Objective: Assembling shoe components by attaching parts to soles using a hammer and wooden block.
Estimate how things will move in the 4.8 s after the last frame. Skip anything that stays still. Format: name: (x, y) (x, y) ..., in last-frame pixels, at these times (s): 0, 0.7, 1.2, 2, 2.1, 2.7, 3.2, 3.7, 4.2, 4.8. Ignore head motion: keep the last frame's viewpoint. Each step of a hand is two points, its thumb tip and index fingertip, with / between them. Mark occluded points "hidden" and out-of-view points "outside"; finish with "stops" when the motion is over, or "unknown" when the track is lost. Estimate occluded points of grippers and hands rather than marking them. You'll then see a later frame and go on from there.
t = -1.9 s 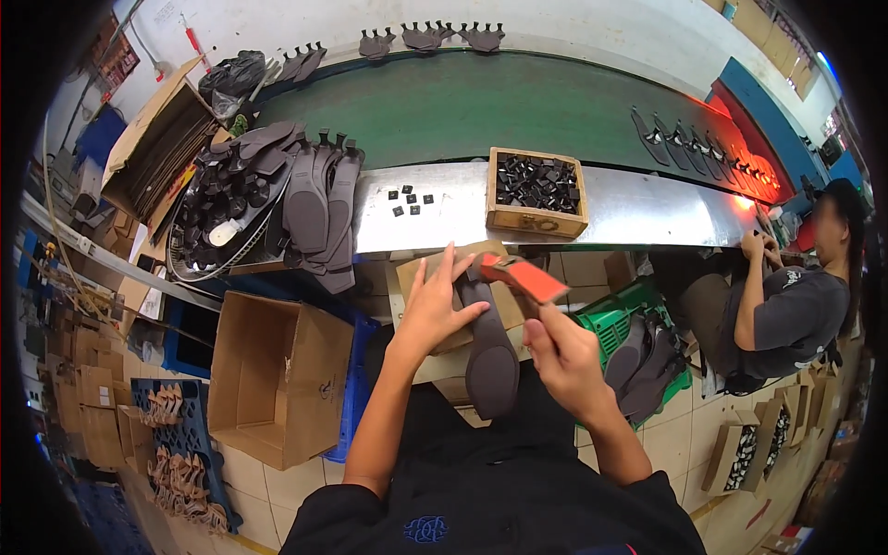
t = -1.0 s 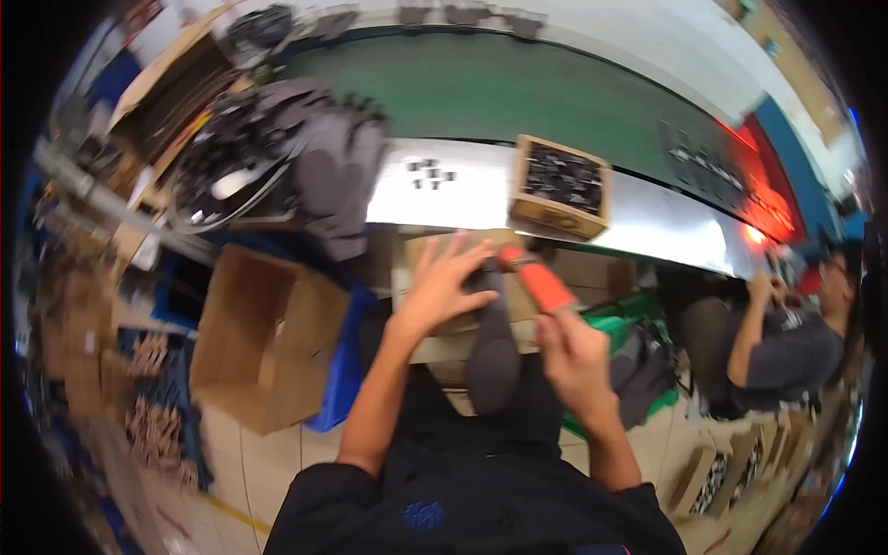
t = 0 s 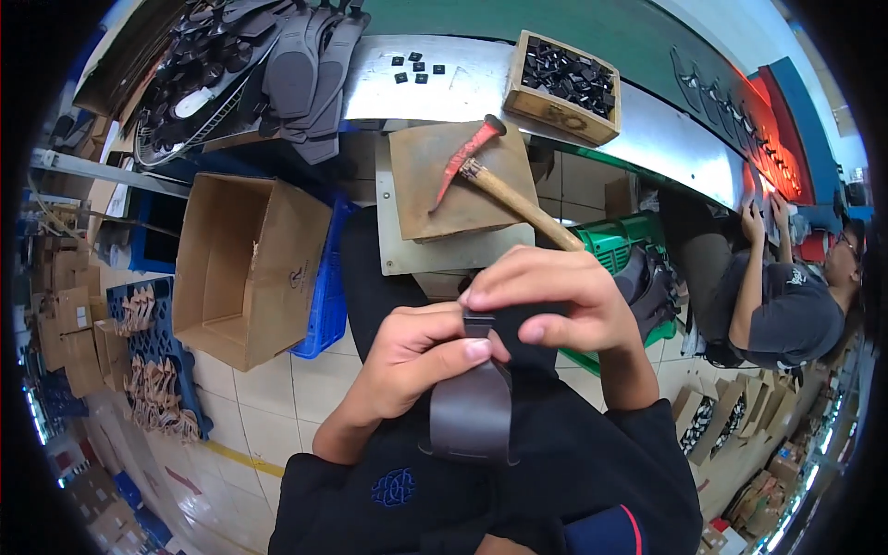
dark grey heeled shoe sole: (472, 395) (491, 349) (429, 386) (209, 170) (159, 103) hidden hidden hidden hidden (143, 94)
small black heel tip: hidden hidden hidden hidden hidden hidden hidden hidden (602, 56) (464, 71)
left hand: (480, 349)/(495, 357) (519, 340)/(528, 339) (495, 367)/(528, 321) (178, 167)/(169, 146) (126, 114)/(119, 104) (224, 46)/(219, 32) (409, 114)/(418, 99) (449, 119)/(456, 105) (521, 102)/(523, 70) (356, 166)/(345, 145)
right hand: (517, 339)/(480, 301) (514, 320)/(497, 311) (477, 403)/(468, 384) (586, 248)/(583, 247) (585, 267)/(582, 269) (633, 165)/(630, 160) (577, 78)/(581, 76) (611, 70)/(613, 60) (601, 70)/(608, 51) (465, 71)/(474, 52)

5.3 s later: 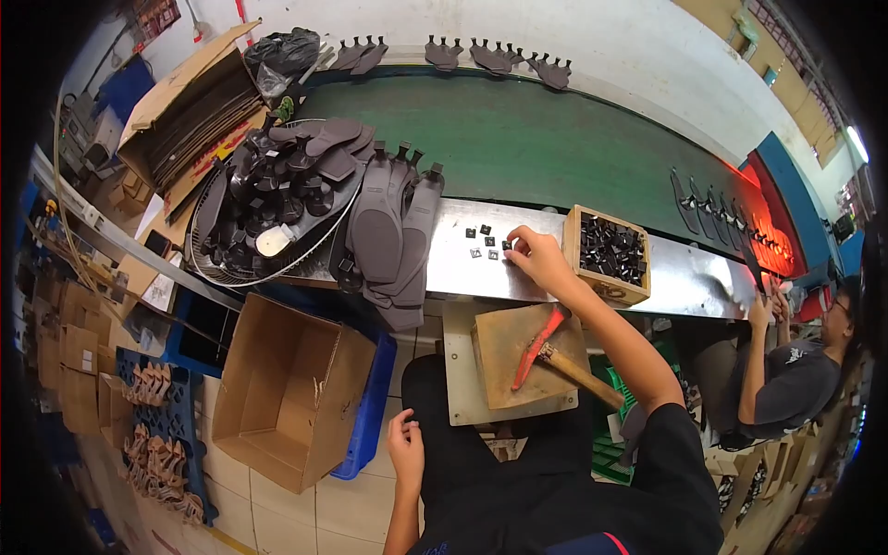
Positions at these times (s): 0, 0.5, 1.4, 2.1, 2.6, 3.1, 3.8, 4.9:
red-headed hammer with wooden handle: (569, 369) (569, 369) (569, 369) (569, 369) (569, 369) (654, 401) (689, 423) (566, 290)
dark grey heeled shoe sole: hidden (685, 266) (685, 266) (685, 264) (604, 427) (538, 392) (550, 403) (528, 388)
left hand: (410, 424)/(408, 412) (433, 419)/(433, 406) (431, 416)/(431, 405) (419, 405)/(417, 393) (611, 432)/(634, 381) (521, 316)/(493, 296) (608, 242)/(600, 239) (526, 323)/(513, 311)
right hand: (508, 251)/(512, 238) (517, 269)/(524, 258) (517, 263)/(508, 257) (715, 277)/(717, 281) (673, 463)/(674, 400) (641, 417)/(647, 413) (671, 418)/(660, 419) (545, 322)/(540, 311)

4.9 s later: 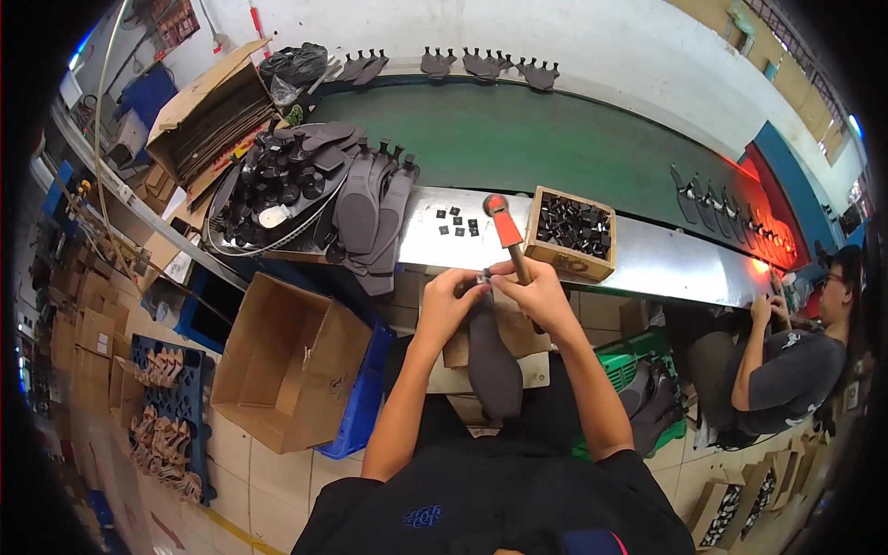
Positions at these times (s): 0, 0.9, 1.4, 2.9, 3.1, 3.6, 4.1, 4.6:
red-headed hammer with wooden handle: (516, 254) (482, 272) (509, 308) (490, 332) (510, 340) stops
dark grey heeled shoe sole: (490, 354) (496, 366) (495, 363) (501, 464) (509, 481) (519, 554) outside (512, 516)
small black heel tip: (483, 279) (482, 286) (481, 290) (501, 397) (517, 413) (566, 498) (561, 487) (530, 439)
left hand: (485, 289)/(474, 278) (484, 298)/(478, 282) (483, 297)/(483, 283) (507, 415)/(499, 433) (518, 436)/(527, 441) (533, 522)/(549, 519) (532, 514)/(531, 506) (530, 465)/(525, 467)
right hand: (496, 283)/(495, 275) (492, 296)/(496, 281) (517, 338)/(520, 300) (513, 356)/(507, 328) (527, 422)/(504, 401) (557, 503)/(551, 480) (565, 501)/(546, 465) (555, 428)/(512, 441)

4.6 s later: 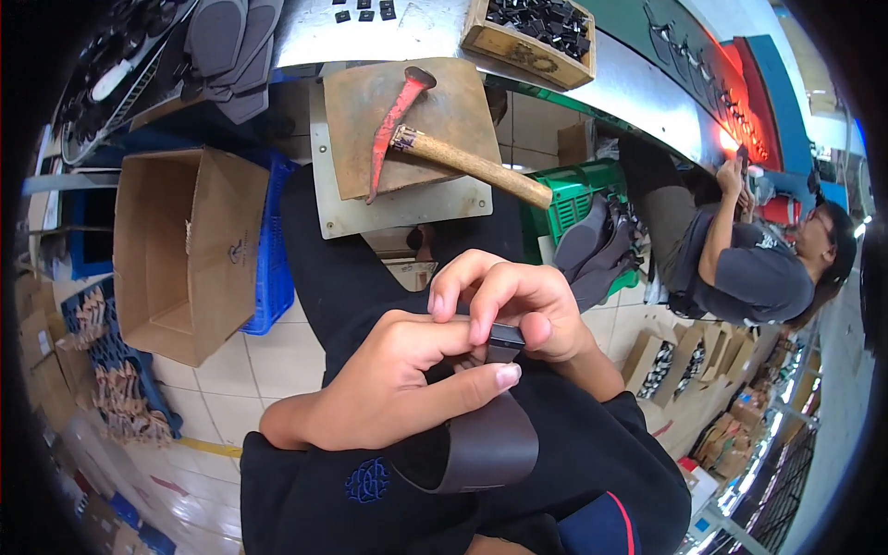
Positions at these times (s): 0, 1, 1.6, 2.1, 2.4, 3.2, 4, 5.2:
red-headed hammer with wooden handle: (447, 155) (447, 155) (447, 155) (447, 155) (447, 155) hidden (619, 259) (687, 135)
dark grey heeled shoe sole: (479, 430) (476, 364) (418, 270) hidden hidden hidden hidden hidden
dark grey heeled shoe sole: hidden hidden hidden (646, 59) (646, 59) (522, 112) (427, 158) (427, 158)
small black heel tip: (505, 336) (473, 253) hidden hidden hidden hidden hidden hidden
left hand: (509, 381)/(495, 374) (487, 292)/(473, 311) (355, 202)/(363, 151) unknown
right hand: (558, 331)/(473, 338) (541, 245)/(451, 256) (441, 308)/(414, 267) (610, 119)/(596, 113) (652, 107)/(674, 109) (655, 278)/(754, 160) (572, 249)/(573, 259) (578, 147)/(567, 121)

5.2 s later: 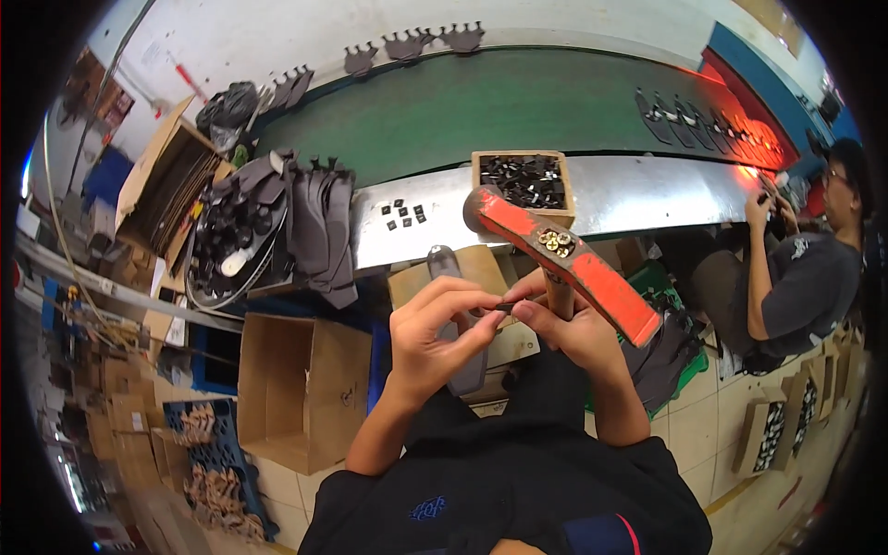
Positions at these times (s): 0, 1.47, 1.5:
red-headed hammer with wooden handle: (558, 275) (437, 272) (439, 272)
dark grey heeled shoe sole: (458, 322) (473, 349) (473, 349)
left hand: (494, 310)/(491, 295) (453, 283)/(446, 271) (453, 281)/(445, 273)
right hand: (513, 308)/(509, 292) (455, 279)/(451, 262) (454, 280)/(452, 262)

